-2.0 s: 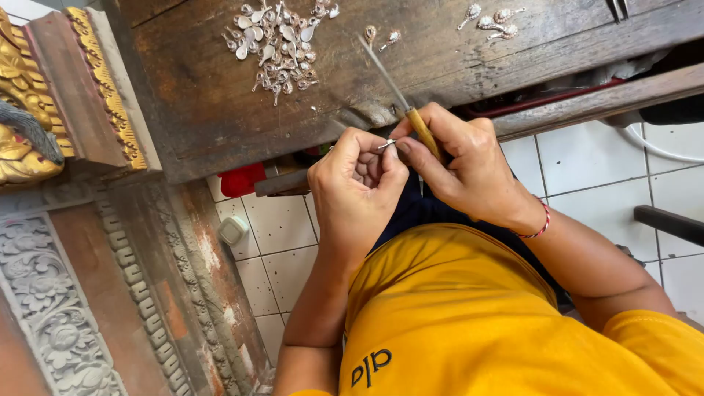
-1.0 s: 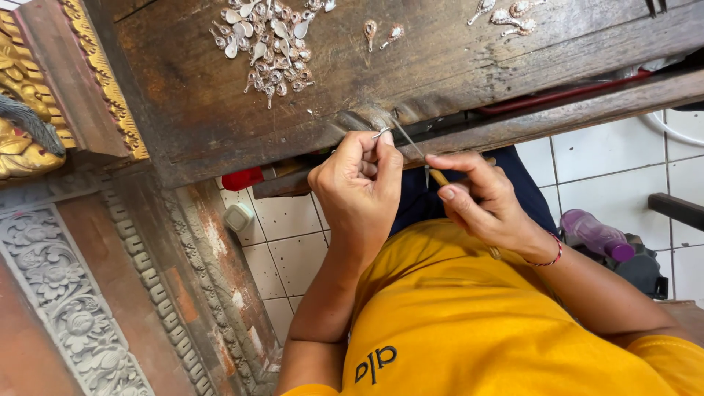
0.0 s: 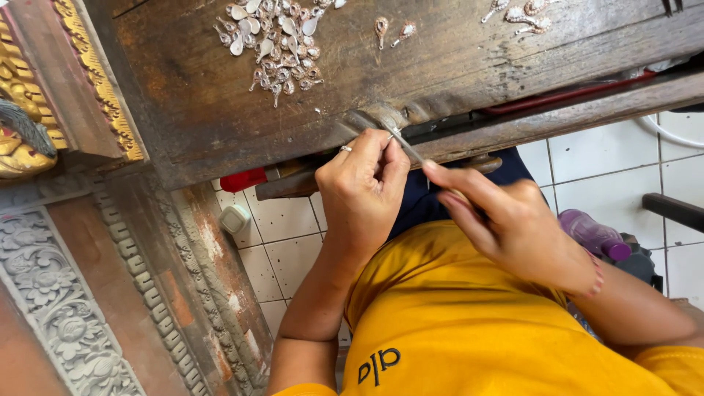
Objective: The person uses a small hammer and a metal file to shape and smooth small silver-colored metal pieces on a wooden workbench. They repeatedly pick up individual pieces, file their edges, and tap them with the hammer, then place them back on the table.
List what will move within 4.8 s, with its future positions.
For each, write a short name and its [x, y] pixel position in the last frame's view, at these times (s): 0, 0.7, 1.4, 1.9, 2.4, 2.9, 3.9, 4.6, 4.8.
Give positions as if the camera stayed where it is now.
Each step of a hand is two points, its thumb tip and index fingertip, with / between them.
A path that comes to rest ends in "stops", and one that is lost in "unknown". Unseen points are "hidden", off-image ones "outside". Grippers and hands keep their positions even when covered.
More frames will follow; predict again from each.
metal file with wooden handle: [440, 180] [422, 167] [433, 178] [413, 158] [429, 154] [421, 162] [488, 144] [473, 138] [478, 133]
small silver piece with stem: [392, 134] [392, 138] [395, 136] [390, 136] [394, 131] [395, 134] [425, 164] [416, 153] [416, 152]
left hand: [386, 143]/[388, 163] [388, 145]/[389, 161] [385, 144]/[387, 163] [386, 142]/[389, 156] [390, 138]/[394, 155] [392, 139]/[394, 161] [420, 170]/[425, 162] [412, 159]/[414, 144] [408, 161]/[411, 149]
right hand: [447, 204]/[429, 170] [433, 196]/[420, 162] [439, 208]/[427, 176] [426, 184]/[412, 155] [433, 171]/[418, 141] [449, 189]/[432, 157] [437, 164]/[443, 157] [438, 165]/[432, 151] [445, 160]/[437, 137]

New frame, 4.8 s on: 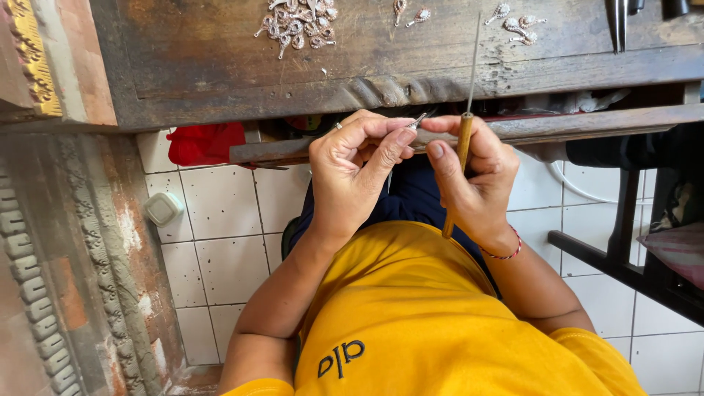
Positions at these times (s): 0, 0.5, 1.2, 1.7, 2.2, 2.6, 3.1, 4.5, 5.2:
metal file with wooden handle: [466, 121] [435, 148] [447, 161] [444, 156] [442, 141] [416, 123] [416, 114] [451, 109] [430, 144]
small silver piece with stem: [415, 124] [400, 107] [401, 104] [402, 101] [403, 101] [403, 102] [403, 96] [415, 132] [394, 100]
left hand: [408, 131]/[410, 122] [405, 112]/[401, 107] [402, 107]/[398, 112] [400, 106]/[399, 117] [400, 111]/[402, 113] [403, 108]/[402, 116] [403, 106]/[402, 110] [406, 139]/[404, 132] [393, 106]/[399, 118]
right hand: [433, 142]/[428, 121] [432, 161]/[425, 127] [438, 165]/[427, 134] [446, 177]/[432, 145] [450, 173]/[443, 137] [438, 150]/[419, 124] [427, 147]/[418, 117] [423, 128]/[416, 123] [443, 172]/[426, 148]

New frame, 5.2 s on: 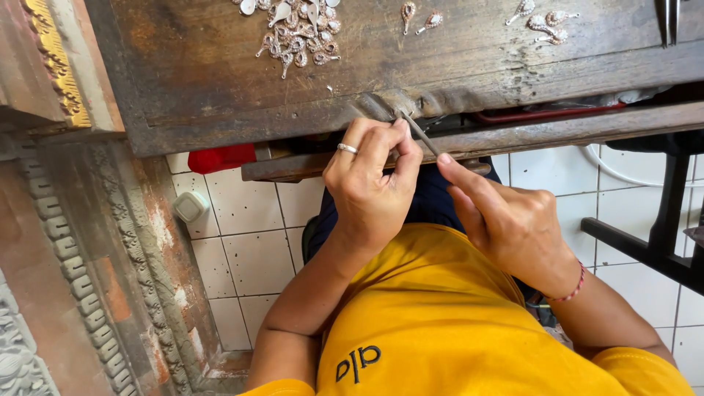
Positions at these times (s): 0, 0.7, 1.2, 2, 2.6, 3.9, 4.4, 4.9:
metal file with wooden handle: [440, 158] [421, 127] [419, 126] [464, 168] [436, 179] [419, 124] [419, 124] [455, 127]
right hand: [455, 188]/[436, 163] [440, 158]/[425, 129] [442, 164]/[427, 132] [468, 190]/[466, 148] [450, 197]/[435, 170] [441, 160]/[427, 131] [442, 162]/[427, 129] [459, 153]/[453, 117]

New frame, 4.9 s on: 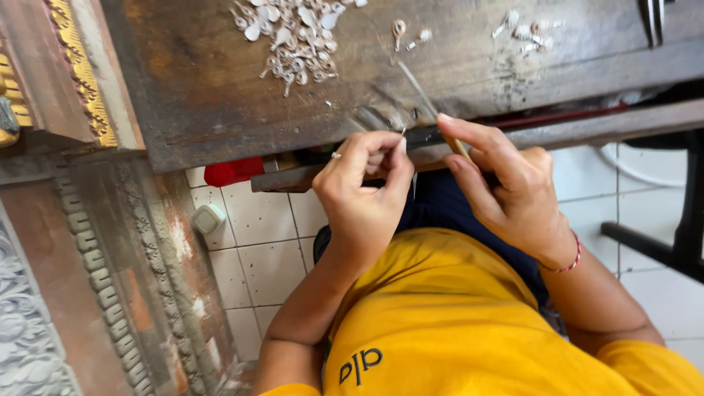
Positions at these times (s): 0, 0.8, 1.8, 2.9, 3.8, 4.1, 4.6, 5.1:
metal file with wooden handle: [449, 134] [416, 142] [471, 145] [629, 139] [623, 198] [614, 202] [609, 214] [604, 216]
wooden workbench drawer: [517, 137] [517, 137] [517, 137] [489, 168] [497, 201] [496, 203] [488, 207] [487, 205]
left hand: [395, 145]/[399, 144] [386, 138]/[390, 157] [416, 166]/[418, 154] [339, 194]/[344, 177] [334, 186]/[313, 219] [309, 187]/[290, 179] [290, 201]/[271, 188] [334, 194]/[330, 180]
right hand: [455, 159]/[446, 125] [436, 169]/[419, 147] [445, 163]/[443, 138] [610, 144]/[588, 136] [606, 190]/[592, 182] [604, 190]/[582, 182] [592, 200]/[571, 187] [585, 199]/[568, 189]

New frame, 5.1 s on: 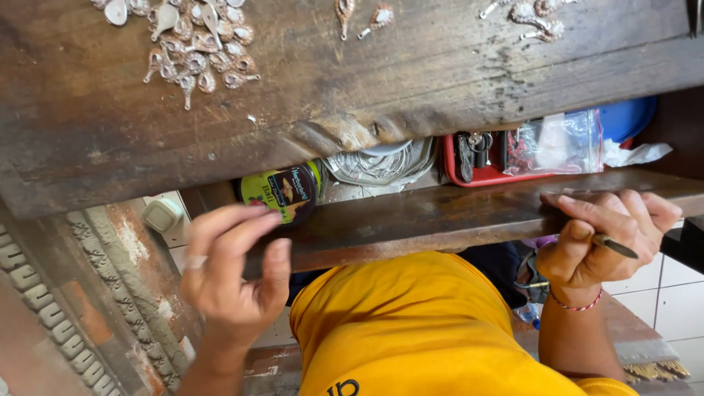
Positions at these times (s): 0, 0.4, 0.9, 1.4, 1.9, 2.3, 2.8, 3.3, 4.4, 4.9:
metal file with wooden handle: [602, 240] [597, 239] [574, 150] hidden hidden hidden outside hidden [625, 250] [534, 263]
left hand: [279, 242]/[275, 217] [381, 167]/[401, 123] [360, 139]/[401, 112] [350, 127]/[397, 103] [356, 90]/[384, 69] [379, 140]/[417, 114] [372, 149]/[404, 124] [352, 116]/[397, 90] [381, 198]/[389, 208] [250, 280]/[238, 289]
right hand: [583, 223]/[559, 202] [586, 222]/[559, 200] [594, 148]/[573, 126] [592, 143]/[534, 97] [617, 138]/[596, 120] [600, 126]/[562, 99] [570, 159]/[514, 109] [552, 154]/[513, 107] [624, 266]/[605, 232] [517, 268]/[498, 248]

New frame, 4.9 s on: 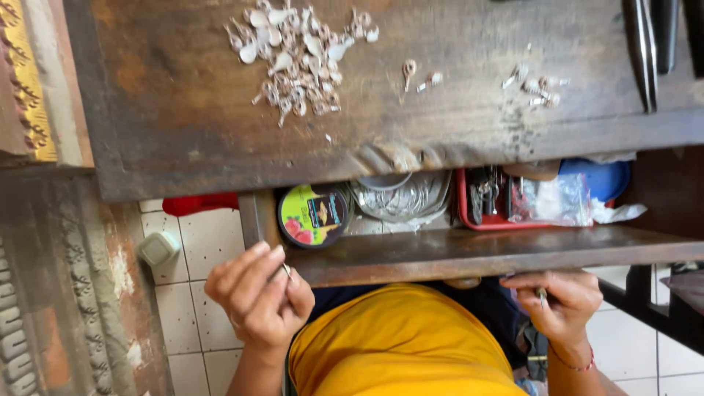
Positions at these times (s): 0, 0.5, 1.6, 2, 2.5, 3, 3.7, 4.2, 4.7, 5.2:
metal file with wooden handle: [542, 295] [542, 246] [482, 209] [456, 214] [454, 203] [464, 215] [470, 219] [468, 218] [480, 196] [436, 204]
small silver piece with stem: [287, 270] [282, 217] [415, 209] [409, 214] [411, 218] [415, 218] [424, 222] [426, 223] [418, 196] [409, 170]
wooden workbench drawer: [489, 255] [489, 214] [460, 164] stops
left hand: [290, 277]/[280, 283] [281, 229]/[276, 231] [400, 216]/[409, 205] [397, 228]/[399, 222] [399, 225]/[411, 211] [403, 225]/[412, 211] [412, 226]/[420, 213] [416, 231]/[419, 216] [416, 206]/[413, 202] [403, 186]/[406, 170]
right hand: [528, 296]/[508, 282] [528, 234]/[509, 237] [455, 209]/[454, 194] [418, 214]/[430, 212] [426, 205]/[426, 203] [434, 216]/[436, 208] [437, 217]/[440, 207] [436, 215]/[439, 210] [457, 213]/[468, 179] [434, 230]/[439, 190]

